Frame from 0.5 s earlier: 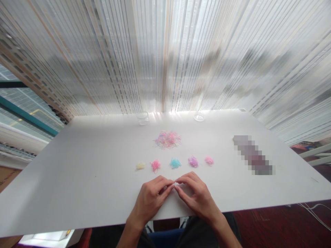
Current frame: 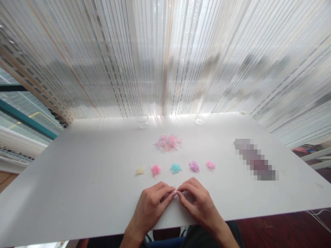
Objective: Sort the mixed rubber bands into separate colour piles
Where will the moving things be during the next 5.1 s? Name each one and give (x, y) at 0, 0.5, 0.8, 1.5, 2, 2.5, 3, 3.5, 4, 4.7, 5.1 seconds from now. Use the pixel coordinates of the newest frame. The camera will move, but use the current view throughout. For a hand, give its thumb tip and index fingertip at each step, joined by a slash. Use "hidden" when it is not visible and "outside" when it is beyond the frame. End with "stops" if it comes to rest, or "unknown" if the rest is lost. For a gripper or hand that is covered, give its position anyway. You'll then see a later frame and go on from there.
yellow rubber band: hidden hidden hidden hidden hidden hidden hidden hidden hidden (173, 191) (154, 181)
left hand: (173, 193)/(177, 192) (172, 192)/(175, 192) (173, 192)/(175, 194) (172, 192)/(173, 193) (171, 192)/(173, 193) (171, 192)/(173, 192) (171, 192)/(173, 192) (172, 194)/(173, 184) (172, 193)/(175, 193) (171, 193)/(172, 196) (152, 182)/(153, 184)

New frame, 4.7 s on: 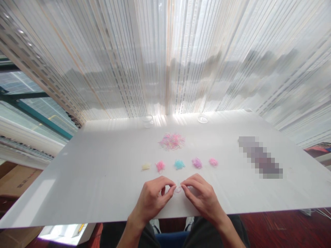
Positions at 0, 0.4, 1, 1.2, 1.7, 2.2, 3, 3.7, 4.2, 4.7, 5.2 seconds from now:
yellow rubber band: (176, 185) (158, 175) (144, 167) hidden hidden hidden hidden hidden hidden hidden hidden
left hand: (174, 187)/(175, 189) (156, 176)/(158, 178) (141, 168)/(142, 168) (144, 171)/(145, 168) (174, 191)/(177, 188) (178, 185)/(179, 187) (179, 188)/(182, 185) (179, 188)/(182, 185) (178, 187)/(179, 185) stops
right hand: (184, 185)/(181, 188) (185, 184)/(181, 184) (185, 183)/(182, 184) (190, 178)/(185, 177) (190, 179)/(184, 179) (186, 182)/(182, 181) (183, 186)/(181, 188) (184, 185)/(182, 188) (185, 183)/(182, 184) stops

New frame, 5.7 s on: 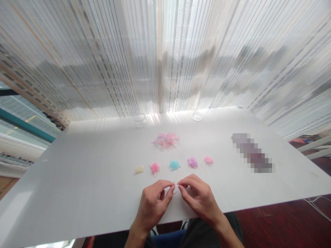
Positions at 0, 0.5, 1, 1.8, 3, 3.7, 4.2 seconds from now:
purple rubber band: hidden hidden hidden hidden hidden (170, 176) (186, 169)
left hand: (172, 188)/(175, 187) (173, 188)/(173, 189) (172, 187)/(174, 188) (172, 186)/(174, 184) (172, 185)/(174, 186) (168, 176)/(170, 177) (182, 167)/(186, 168)
right hand: (180, 186)/(178, 187) (181, 186)/(178, 188) (181, 185)/(179, 188) (180, 184)/(179, 187) (181, 183)/(178, 186) (183, 181)/(181, 185) (191, 176)/(188, 173)

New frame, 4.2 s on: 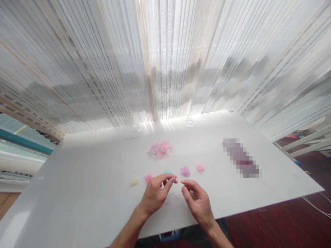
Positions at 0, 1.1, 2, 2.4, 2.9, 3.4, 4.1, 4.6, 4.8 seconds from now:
small tangle of pastel rubber bands: (172, 198) (172, 198) (172, 198) (166, 198) (165, 201) stops
purple rubber band: (178, 181) (190, 178) (189, 173) hidden hidden hidden hidden hidden hidden
left hand: (174, 179)/(178, 180) (170, 190)/(172, 189) (157, 199)/(159, 200) (156, 200)/(159, 194) (155, 197)/(158, 198) (164, 200)/(167, 198) stops
right hand: (183, 187)/(180, 184) (191, 180)/(191, 182) (190, 174)/(190, 174) (179, 197)/(175, 194) (176, 196)/(173, 194) (171, 196)/(168, 198) stops

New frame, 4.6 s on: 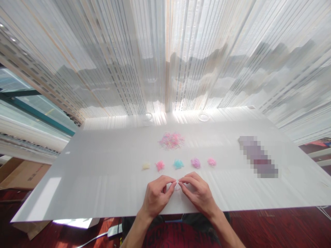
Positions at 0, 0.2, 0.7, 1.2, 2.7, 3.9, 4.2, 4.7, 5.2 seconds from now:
light pink rubber band: hidden hidden hidden hidden hidden (183, 181) (216, 163) (215, 163) hidden
right hand: (182, 182)/(179, 183) (182, 182)/(179, 183) (181, 182)/(179, 184) (181, 183)/(179, 182) (181, 185)/(179, 181) (187, 180)/(185, 183) (219, 163)/(218, 165) (217, 164)/(215, 164) (212, 171)/(210, 171)

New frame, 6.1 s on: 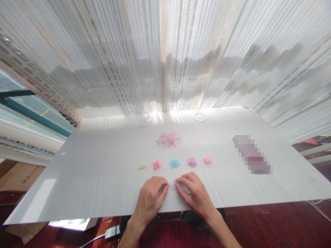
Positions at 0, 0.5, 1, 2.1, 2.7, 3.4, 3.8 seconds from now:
left hand: (167, 185)/(168, 187) (171, 186)/(173, 186) (171, 187)/(175, 186) (172, 187)/(175, 185) (173, 187)/(172, 189) (171, 186)/(174, 185) (171, 186)/(175, 184)

